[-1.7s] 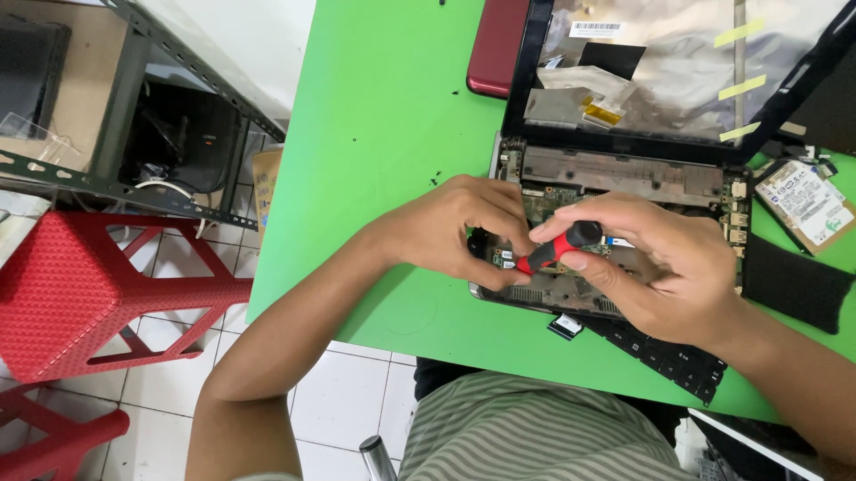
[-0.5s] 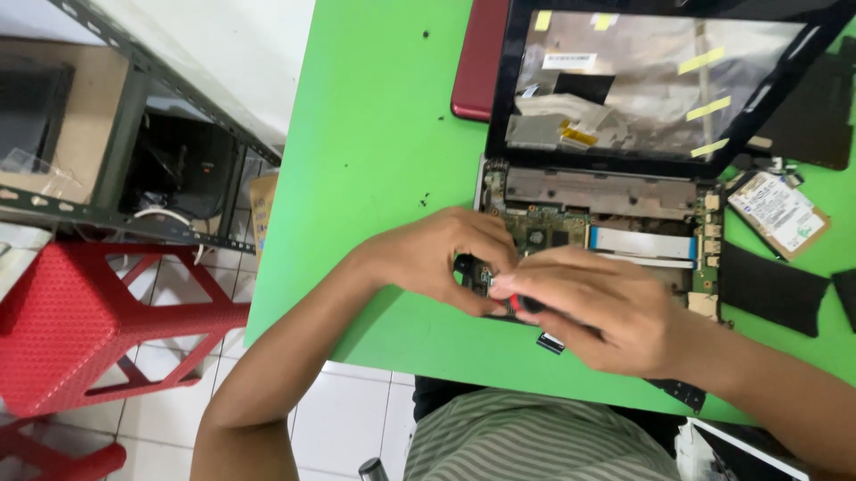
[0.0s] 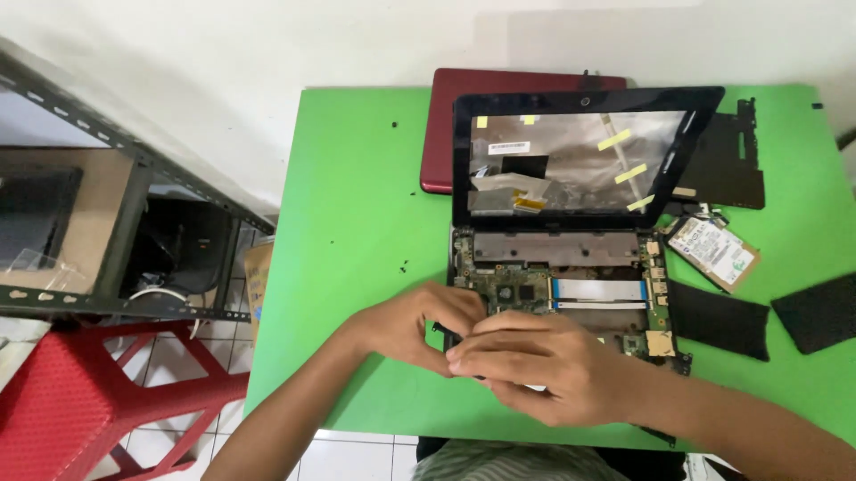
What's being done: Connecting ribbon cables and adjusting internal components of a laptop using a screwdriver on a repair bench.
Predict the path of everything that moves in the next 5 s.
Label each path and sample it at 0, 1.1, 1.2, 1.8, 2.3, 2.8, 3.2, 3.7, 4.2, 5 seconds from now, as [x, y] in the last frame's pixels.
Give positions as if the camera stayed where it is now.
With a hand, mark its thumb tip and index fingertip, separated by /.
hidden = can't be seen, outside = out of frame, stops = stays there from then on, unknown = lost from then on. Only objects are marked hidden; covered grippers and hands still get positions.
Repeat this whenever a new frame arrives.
red and black screwdriver: hidden [472, 372] [474, 380] [473, 369] [471, 368] [464, 378] [461, 354] [462, 365] [469, 349] [469, 348]
left hand: [470, 377]/[478, 365] [461, 366]/[465, 366] [463, 370]/[466, 363] [470, 370]/[469, 361] [476, 375]/[467, 360] [471, 365]/[455, 349] [471, 379]/[468, 365] [465, 367]/[467, 358] [481, 382]/[477, 353] [472, 371]/[468, 347]
right hand: [484, 382]/[457, 368] [488, 388]/[474, 388] [500, 379]/[473, 397] [480, 390]/[478, 389] [471, 402]/[465, 389] [480, 381]/[459, 375] [480, 365]/[462, 367] [478, 377]/[463, 380] [480, 366]/[476, 359] [477, 379]/[472, 349]

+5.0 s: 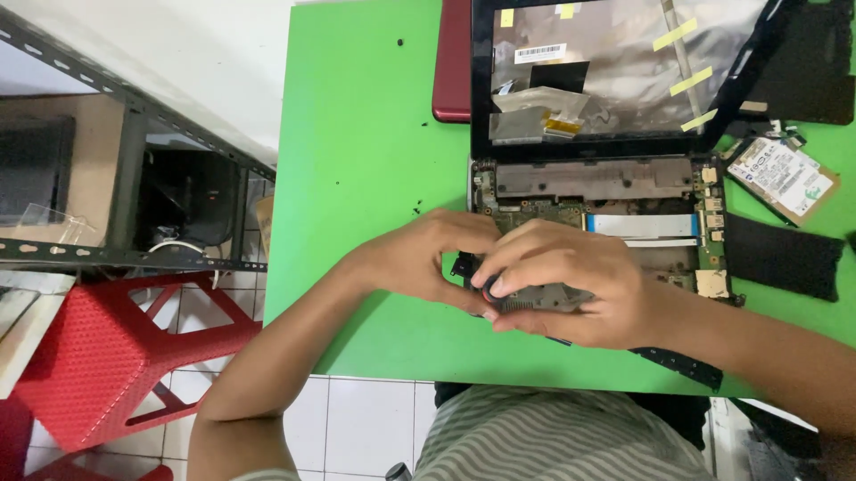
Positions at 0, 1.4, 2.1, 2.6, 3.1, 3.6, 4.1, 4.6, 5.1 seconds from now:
red and black screwdriver: [492, 289] [515, 271] [514, 269] [520, 265] [552, 235] [584, 202] [656, 194] [663, 192] [688, 178]
left hand: [495, 314]/[489, 288] [506, 304]/[491, 275] [502, 295]/[507, 273] [505, 290]/[507, 270] [496, 287]/[521, 241] [499, 252]/[509, 236] [429, 206]/[434, 201] [431, 206]/[440, 199] [426, 165]/[431, 158]
right hand: [501, 323]/[497, 289] [502, 290]/[499, 244] [524, 277]/[493, 240] [533, 275]/[506, 237] [574, 234]/[560, 188] [625, 190]/[626, 139] [695, 176]/[704, 133] [721, 161]/[725, 126] [752, 154]/[755, 107]

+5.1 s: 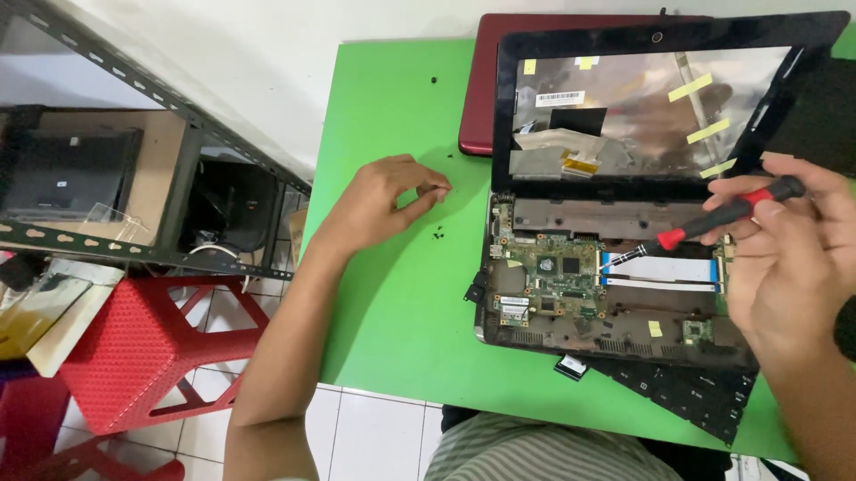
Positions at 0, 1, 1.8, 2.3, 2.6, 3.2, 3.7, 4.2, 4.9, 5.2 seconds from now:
red and black screwdriver: [700, 224] [683, 227] [675, 229] [680, 226] [678, 226] [675, 223] [624, 215] [548, 170] [540, 165] [534, 170]
left hand: [445, 196]/[450, 190] [496, 311]/[501, 295] [503, 298]/[504, 296] [508, 297]/[507, 298] [507, 295]/[506, 299] [512, 270]/[512, 271] [497, 241]/[488, 217] stops
right hand: [763, 206]/[767, 161] [747, 205]/[747, 169] [735, 204]/[736, 173] [738, 203]/[739, 171] [736, 203]/[737, 171] [726, 196]/[735, 166] [659, 195]/[662, 168] [567, 162]/[568, 135] [557, 156]/[555, 127] [550, 162]/[547, 135]

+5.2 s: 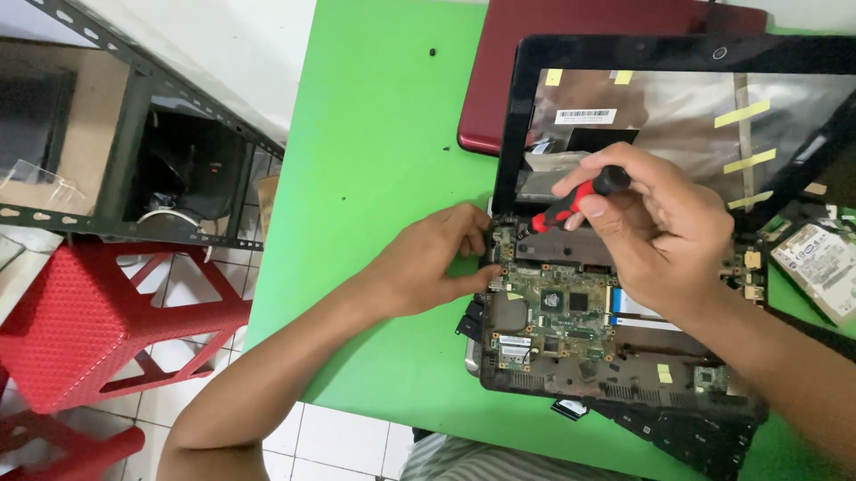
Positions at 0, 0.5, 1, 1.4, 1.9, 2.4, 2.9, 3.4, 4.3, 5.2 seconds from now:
red and black screwdriver: [562, 210] [558, 210] [550, 225] [530, 220] [529, 228] [537, 213] [532, 222] [524, 230] [529, 215] [535, 222]
left hand: [499, 274]/[487, 237] [499, 274]/[489, 236] [498, 274]/[486, 238] [522, 257]/[529, 221] [541, 253]/[526, 240] [538, 246]/[534, 228] [540, 251]/[518, 230] [548, 249]/[515, 231] [525, 240]/[537, 204] [536, 247]/[539, 227]
right hand: [583, 204]/[582, 167] [573, 205]/[574, 167] [558, 226]/[555, 189] [530, 217]/[518, 197] [535, 238]/[502, 211] [554, 209]/[523, 179] [541, 219]/[517, 185] [540, 224]/[509, 205] [547, 216]/[517, 189] [529, 221]/[524, 191]

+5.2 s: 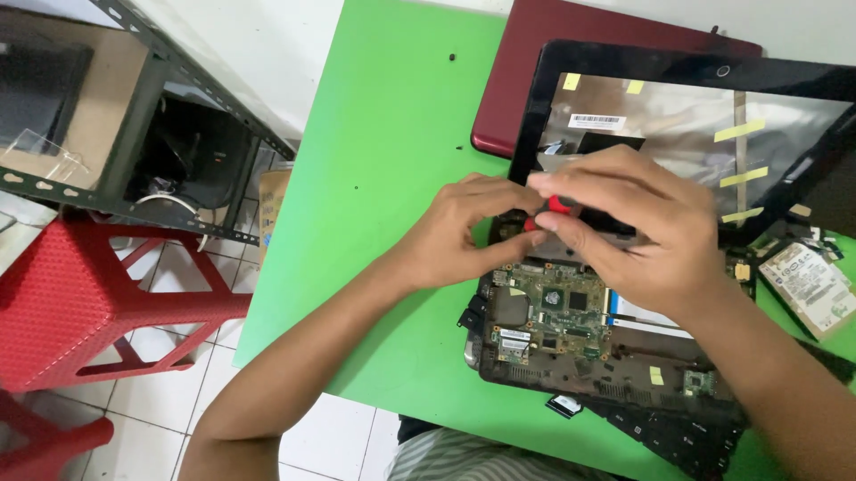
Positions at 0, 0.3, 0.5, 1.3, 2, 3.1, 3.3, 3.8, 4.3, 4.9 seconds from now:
red and black screwdriver: [550, 210] [544, 207] [551, 206] [554, 203] [605, 177] [619, 163] [611, 167] [567, 185] [562, 196] [553, 199]
left hand: [545, 239]/[548, 221] [540, 236]/[537, 215] [536, 231]/[550, 211] [542, 239]/[542, 211] [518, 245]/[520, 233] [431, 229]/[433, 231] [434, 224]/[435, 229] [478, 202]/[474, 200] [499, 211]/[500, 204] [538, 233]/[548, 224]
right hand: [543, 210]/[542, 179] [558, 203]/[538, 180] [545, 206]/[547, 181] [551, 220]/[582, 209] [631, 156]/[679, 161] [657, 126]/[706, 134] [644, 138]/[696, 135] [585, 173]/[618, 165] [573, 189]/[601, 181] [547, 211]/[552, 171]

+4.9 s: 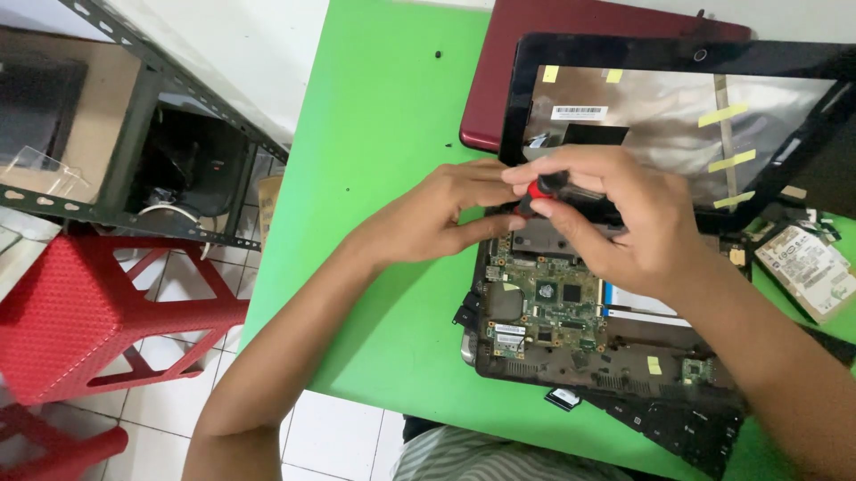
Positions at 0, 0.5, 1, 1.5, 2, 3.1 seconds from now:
red and black screwdriver: [536, 194] [531, 207] [542, 209] [539, 206] [543, 200] [555, 196]
left hand: [525, 228]/[536, 219] [545, 235]/[514, 218] [538, 231]/[518, 219] [534, 233]/[552, 212] [542, 234]/[531, 210] [540, 230]/[535, 204]
right hand: [532, 206]/[533, 166] [534, 203]/[544, 194] [551, 213]/[566, 194] [561, 202]/[559, 200] [559, 194]/[567, 155] [550, 193]/[551, 156]

